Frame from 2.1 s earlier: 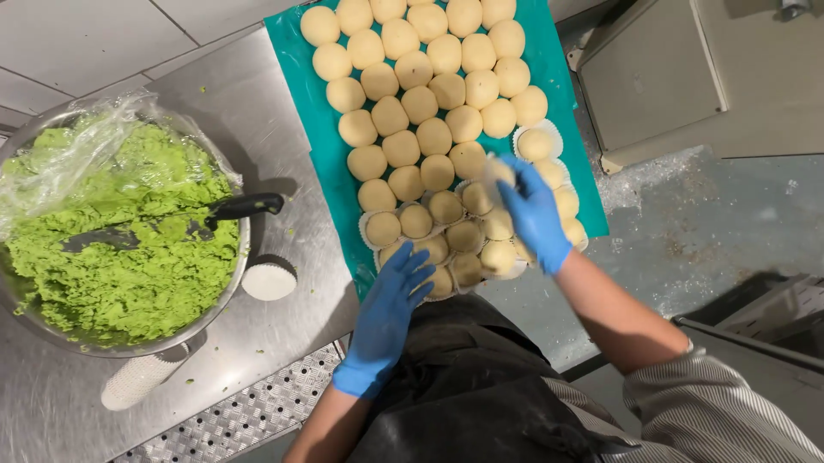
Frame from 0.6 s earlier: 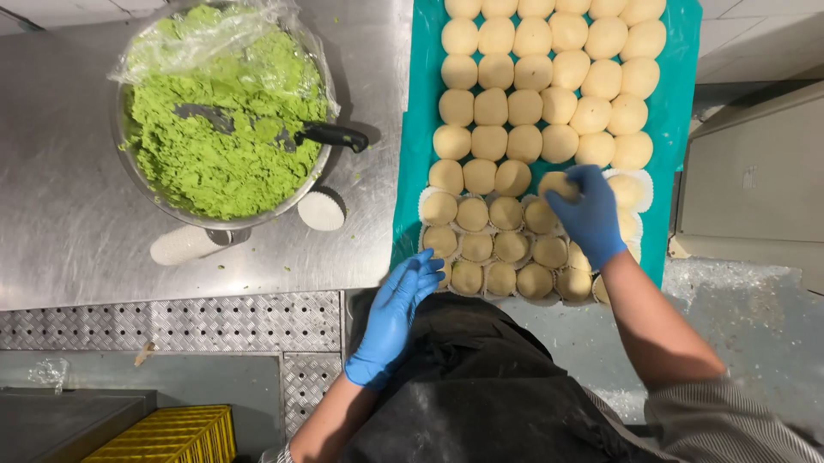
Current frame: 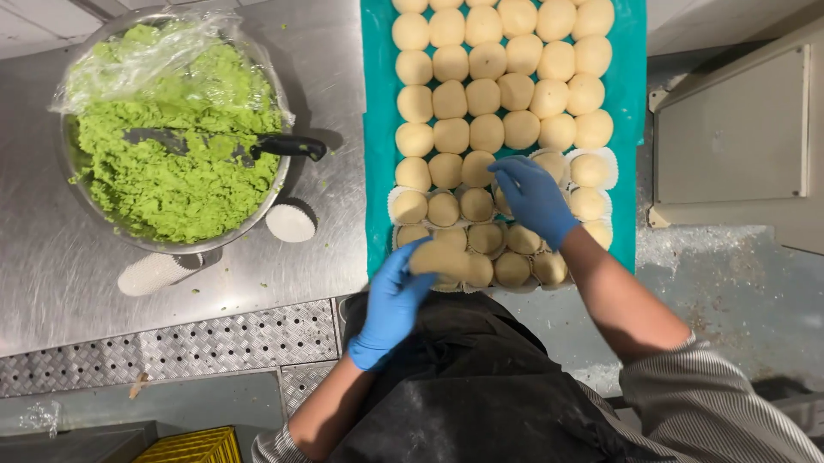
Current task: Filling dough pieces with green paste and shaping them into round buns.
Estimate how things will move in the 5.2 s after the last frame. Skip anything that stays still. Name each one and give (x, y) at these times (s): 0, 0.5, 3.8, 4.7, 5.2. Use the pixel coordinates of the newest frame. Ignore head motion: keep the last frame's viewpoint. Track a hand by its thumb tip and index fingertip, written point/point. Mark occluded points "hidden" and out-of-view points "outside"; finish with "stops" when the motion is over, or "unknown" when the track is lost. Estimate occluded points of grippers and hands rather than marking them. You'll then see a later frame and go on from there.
dough piece shaped into a filled bun: (440, 261) (449, 274) (487, 282) (420, 323) (252, 370)
right hand: (504, 175)/(492, 168) (452, 282)/(437, 242) (512, 287)/(504, 270) (428, 333)/(411, 302) (265, 385)/(232, 336)

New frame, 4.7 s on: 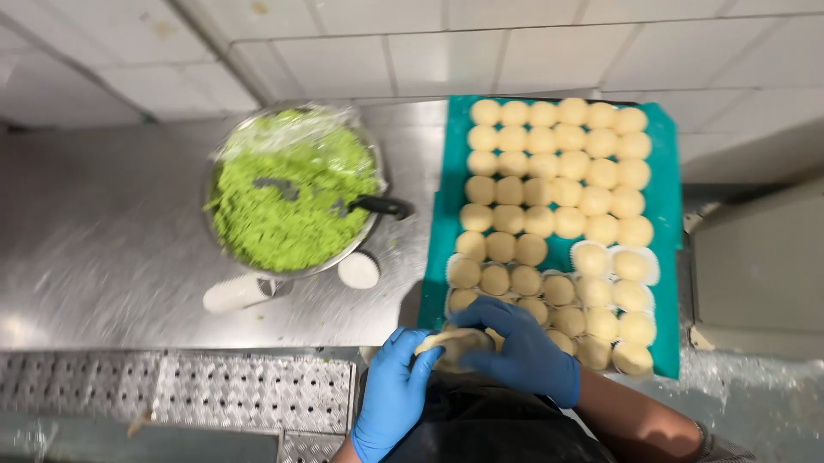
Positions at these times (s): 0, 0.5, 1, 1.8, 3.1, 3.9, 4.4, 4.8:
dough piece shaped into a filled bun: (456, 347) (318, 358) (224, 338) (176, 323) (164, 328) (165, 324) (157, 322) (158, 322)
large black-handled knife: (332, 198) (332, 198) (332, 198) (270, 190) (159, 184) stops
left hand: (436, 355)/(433, 338) (304, 361)/(301, 342) (204, 347)/(207, 312) (150, 322)/(180, 309) (136, 329)/(171, 313) (137, 326)/(172, 311) (124, 319)/(174, 307) (127, 317)/(173, 305)
right hand: (463, 352)/(453, 326) (327, 371)/(313, 327) (242, 334)/(234, 317) (297, 205)/(309, 192) (205, 216)/(203, 193) (259, 239)/(251, 217) (274, 241)/(277, 222) (256, 243)/(252, 222)

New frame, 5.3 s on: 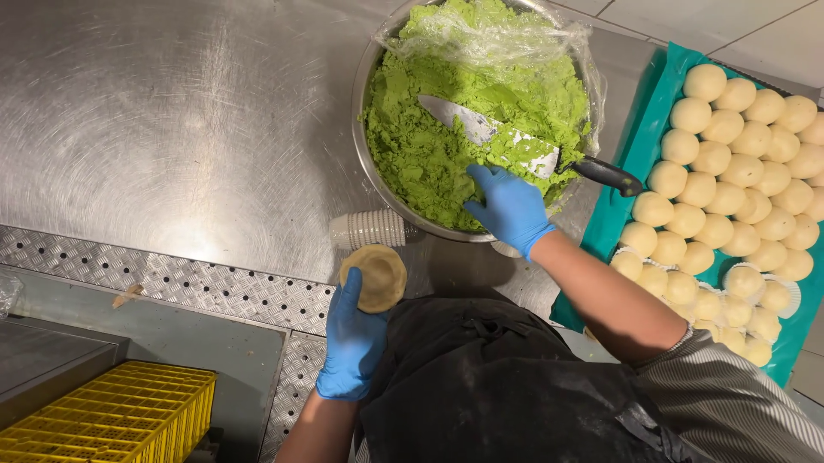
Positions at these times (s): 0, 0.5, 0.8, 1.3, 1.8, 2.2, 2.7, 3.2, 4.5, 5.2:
dough piece shaped into a filled bun: (373, 279) (372, 280) (374, 281) (370, 278) (374, 280) (380, 276) (377, 274) (381, 272) (453, 211) (388, 248)
left hand: (349, 272)/(372, 253) (347, 272)/(372, 254) (348, 274)/(370, 257) (347, 272)/(367, 254) (350, 270)/(373, 254) (351, 267)/(378, 251) (350, 266)/(376, 250) (351, 265)/(376, 249) (443, 204)/(454, 182) (382, 244)/(383, 225)
right hand: (468, 207)/(471, 171) (450, 193)/(455, 163) (450, 193)/(453, 168) (488, 212)/(470, 177) (507, 202)/(489, 179) (489, 216)/(481, 189) (503, 215)/(492, 192) (467, 212)/(451, 176) (476, 226)/(471, 203) (522, 249)/(525, 205)

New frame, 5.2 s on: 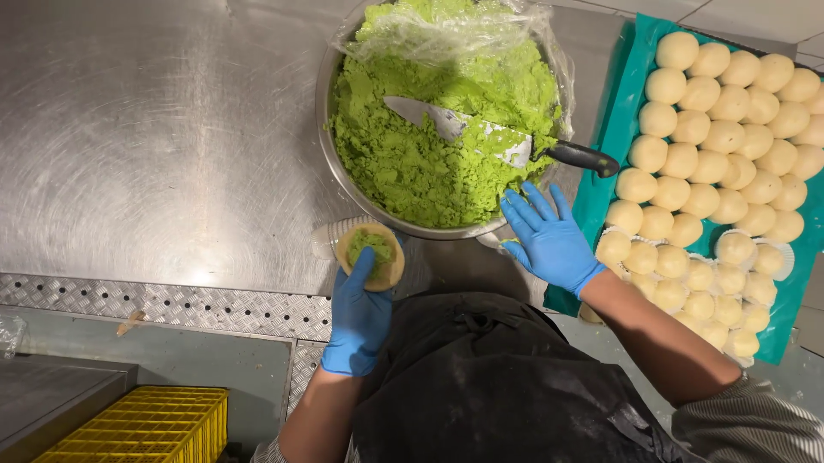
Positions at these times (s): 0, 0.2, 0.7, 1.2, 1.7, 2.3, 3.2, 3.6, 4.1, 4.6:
dough piece shaped into a filled bun: (369, 256) (372, 259) (389, 265) (385, 276) (377, 293) (368, 300) (361, 296) (374, 285) (570, 305) (703, 342)
steel bowl of green paste: (444, 111) (444, 111) (439, 108) (455, 114) (442, 122) (438, 121) (458, 102) stops
left hand: (362, 253)/(364, 233) (362, 258)/(365, 238) (375, 266)/(385, 242) (377, 280)/(386, 258) (380, 298)/(385, 276) (355, 298)/(365, 275) (346, 295)/(359, 271) (364, 285)/(375, 261) (566, 302)/(582, 278) (706, 356)/(711, 322)
right hand: (506, 243)/(504, 199) (519, 248)/(516, 209) (524, 186)/(531, 198) (530, 213)/(578, 199) (457, 240)/(547, 198) (442, 221)/(451, 263) (432, 303)/(444, 253) (472, 299)/(477, 283) (602, 332)/(607, 322) (735, 355)/(747, 344)

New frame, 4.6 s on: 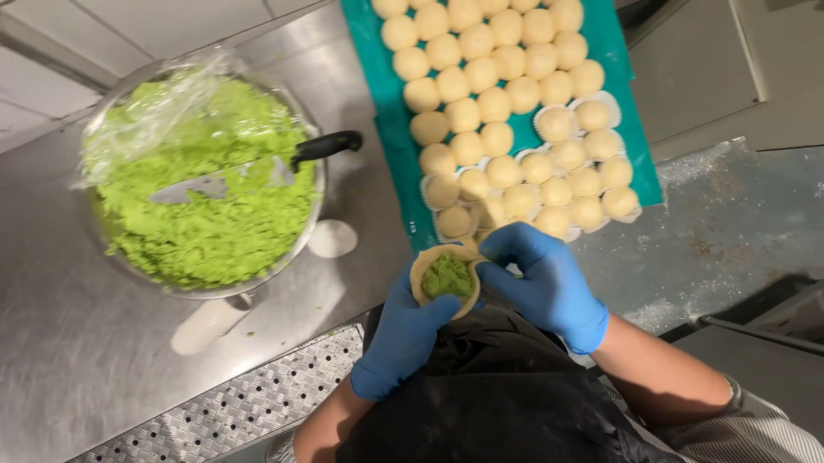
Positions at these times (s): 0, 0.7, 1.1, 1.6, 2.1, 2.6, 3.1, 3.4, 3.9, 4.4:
dough piece shaped into a filled bun: (447, 279) (521, 268) (561, 286) (559, 276) (579, 287) (577, 287) (568, 285) (583, 314) (570, 290) (578, 285)
left hand: (450, 292)/(452, 254) (529, 264)/(530, 246) (573, 276)/(567, 263) (571, 269)/(573, 248) (585, 281)/(594, 259) (581, 278)/(585, 247) (578, 286)/(582, 253) (588, 307)/(598, 276) (573, 284)/(574, 251) (578, 293)/(582, 257)
right hand: (482, 274)/(488, 257) (549, 261)/(553, 250) (580, 280)/(564, 245) (582, 273)/(575, 237) (593, 283)/(597, 270) (602, 298)/(604, 272) (592, 288)/(588, 268) (598, 319)/(576, 283) (589, 300)/(589, 283) (589, 294)/(588, 264)

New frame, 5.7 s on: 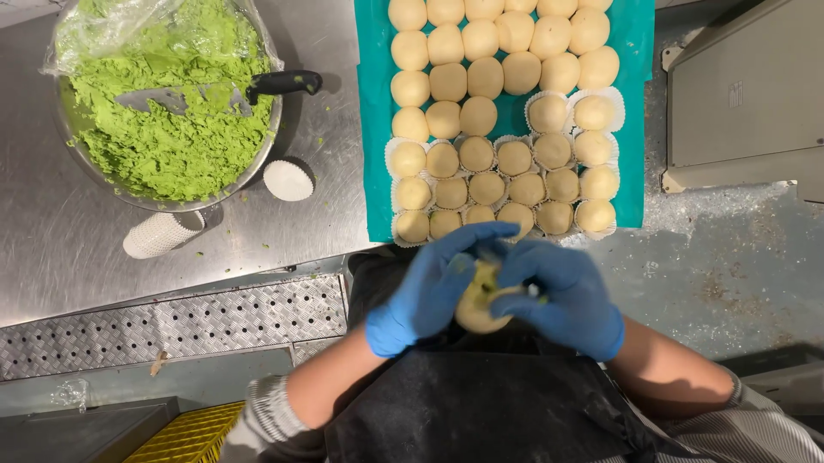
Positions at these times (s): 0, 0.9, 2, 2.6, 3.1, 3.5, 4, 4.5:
dough piece shaped into a filled bun: (484, 298) (477, 288) (478, 292) (473, 288) (480, 283) (482, 278) (491, 254) (471, 268)
left hand: (474, 261)/(514, 234) (417, 217)/(529, 216) (419, 218)/(525, 225) (452, 245)/(510, 229) (476, 257)/(510, 225) (452, 220)/(512, 223) (521, 268)/(507, 215) (437, 225)/(481, 214)
right hand: (496, 312)/(510, 283) (479, 311)/(498, 287) (478, 331)/(486, 273) (470, 320)/(482, 299) (467, 313)/(487, 293) (477, 305)/(489, 271) (610, 245)/(551, 222) (485, 327)/(497, 261)

